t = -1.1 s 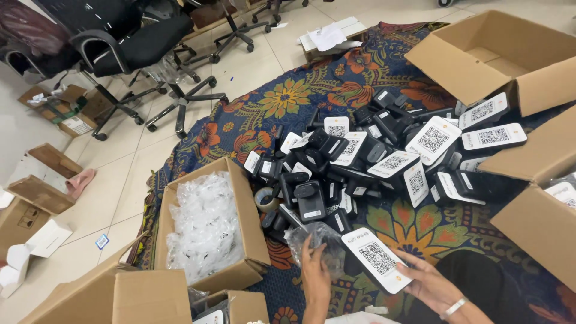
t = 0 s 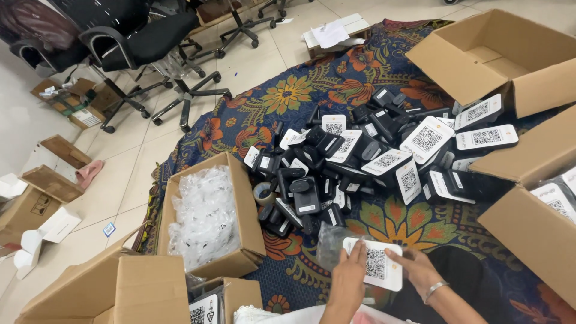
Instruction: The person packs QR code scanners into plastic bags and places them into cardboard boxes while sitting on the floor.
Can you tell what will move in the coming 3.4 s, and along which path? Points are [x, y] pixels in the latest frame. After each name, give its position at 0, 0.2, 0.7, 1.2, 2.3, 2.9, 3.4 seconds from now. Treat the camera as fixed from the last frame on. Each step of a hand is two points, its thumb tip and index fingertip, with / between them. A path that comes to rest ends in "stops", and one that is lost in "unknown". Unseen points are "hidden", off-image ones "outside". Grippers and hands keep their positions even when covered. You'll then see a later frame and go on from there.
QR code scanner with white face: [374, 264] [358, 271] [355, 269] [357, 283] [359, 275] [357, 276] [353, 262]
clear plastic bag: [335, 249] [327, 261] [349, 266] [360, 270] [361, 262] [357, 269] [353, 261]
left hand: [352, 279]/[361, 244] [378, 278]/[382, 247] [378, 284]/[379, 251] [333, 258]/[352, 231] [345, 238]/[347, 239] [349, 245]/[344, 237] [342, 250]/[332, 243]
right hand: [390, 249]/[395, 244] [382, 267]/[381, 271] [372, 250]/[365, 258] [361, 248]/[364, 253] [368, 248]/[362, 238] [352, 247]/[350, 240] [363, 232]/[363, 238]

